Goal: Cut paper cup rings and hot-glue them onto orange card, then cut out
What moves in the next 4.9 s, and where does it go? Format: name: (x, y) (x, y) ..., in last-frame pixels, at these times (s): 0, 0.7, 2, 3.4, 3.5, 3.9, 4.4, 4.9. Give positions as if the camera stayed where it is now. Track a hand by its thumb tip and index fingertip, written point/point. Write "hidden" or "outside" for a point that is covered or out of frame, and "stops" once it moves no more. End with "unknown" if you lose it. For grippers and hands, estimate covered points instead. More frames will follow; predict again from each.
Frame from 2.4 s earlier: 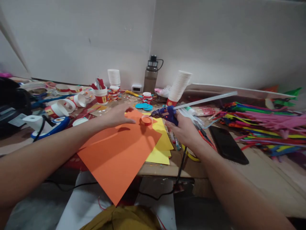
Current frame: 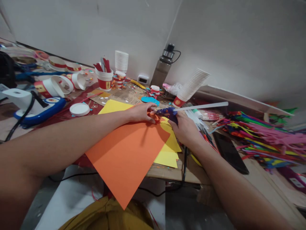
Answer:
blue hot glue gun: (169, 114) (169, 114) (168, 115) (172, 115) (173, 115) stops
left hand: (155, 123)/(158, 106) (157, 122)/(160, 106) (156, 123)/(159, 106) (157, 123)/(161, 106) (157, 122)/(161, 107) (156, 122)/(161, 106) (156, 121)/(159, 111) (151, 106)/(152, 103)
right hand: (170, 119)/(170, 114) (171, 120)/(172, 115) (169, 121)/(170, 117) (173, 123)/(172, 118) stops

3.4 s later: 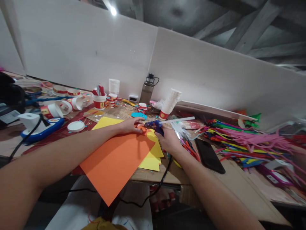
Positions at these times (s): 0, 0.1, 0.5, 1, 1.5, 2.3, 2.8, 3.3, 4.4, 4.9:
left hand: (143, 133)/(146, 119) (143, 133)/(146, 120) (142, 132)/(146, 119) (142, 132)/(145, 123) (138, 120)/(139, 118) (134, 123)/(137, 120) (136, 121)/(138, 120) (135, 116)/(139, 121) (141, 133)/(145, 119) (141, 132)/(145, 121)

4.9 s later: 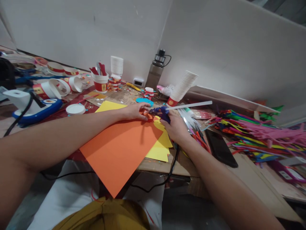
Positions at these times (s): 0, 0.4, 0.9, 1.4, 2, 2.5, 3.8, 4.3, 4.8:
left hand: (148, 120)/(152, 107) (147, 120)/(152, 107) (147, 120)/(152, 107) (147, 120)/(152, 107) (147, 120)/(153, 108) (147, 121)/(152, 107) (146, 121)/(152, 108) (137, 119)/(141, 104) (138, 111)/(139, 105)

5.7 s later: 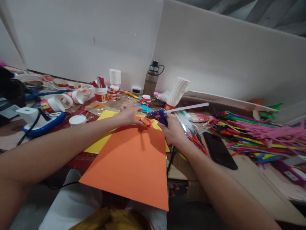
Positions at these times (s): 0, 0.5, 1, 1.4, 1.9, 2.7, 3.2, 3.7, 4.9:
orange card sheet with glued paper cup ring: (133, 160) (134, 160) (135, 161) (136, 161) (146, 159) (149, 159) (148, 158) (143, 157) (134, 157)
blue hot glue gun: (159, 116) (158, 118) (158, 117) (159, 118) (160, 117) (152, 116) (160, 115) hidden (169, 114)
right hand: (160, 122)/(159, 119) (158, 124)/(159, 119) (159, 124)/(159, 119) (160, 125)/(160, 120) (160, 123)/(161, 118) (154, 123)/(153, 117) (159, 121)/(159, 120) unknown

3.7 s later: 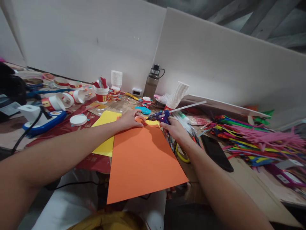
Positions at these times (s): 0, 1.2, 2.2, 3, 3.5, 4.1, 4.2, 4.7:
orange card sheet with glued paper cup ring: (142, 158) (134, 158) (136, 160) (132, 135) (136, 123) (134, 91) (126, 93) (132, 97)
left hand: (143, 126)/(143, 112) (127, 99)/(126, 99) (122, 124)/(124, 116) (129, 100)/(131, 101) (128, 97)/(130, 93) (110, 77)/(113, 72) (112, 78)/(114, 74) (109, 76)/(110, 72)

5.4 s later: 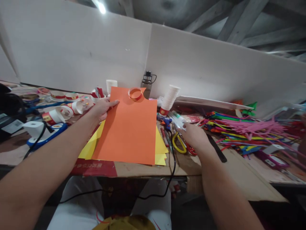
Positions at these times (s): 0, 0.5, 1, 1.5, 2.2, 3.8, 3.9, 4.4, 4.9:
orange card sheet with glued paper cup ring: (129, 125) (130, 124) (126, 123) (129, 118) (128, 125) (157, 100) (156, 101) (136, 104) (131, 91)
scissors with yellow and red handles: (180, 141) (183, 136) (182, 122) (180, 100) (181, 105) (188, 111) (184, 113) (171, 113) (166, 116)
left hand: (120, 102)/(121, 98) (119, 98)/(119, 95) (117, 94)/(118, 91) (128, 85)/(130, 81) (149, 98)/(159, 94) (151, 120)/(152, 114) (148, 117)/(148, 112) (149, 115)/(146, 107) (134, 98)/(132, 92)
right hand: (178, 128)/(183, 128) (181, 138)/(184, 135) unknown

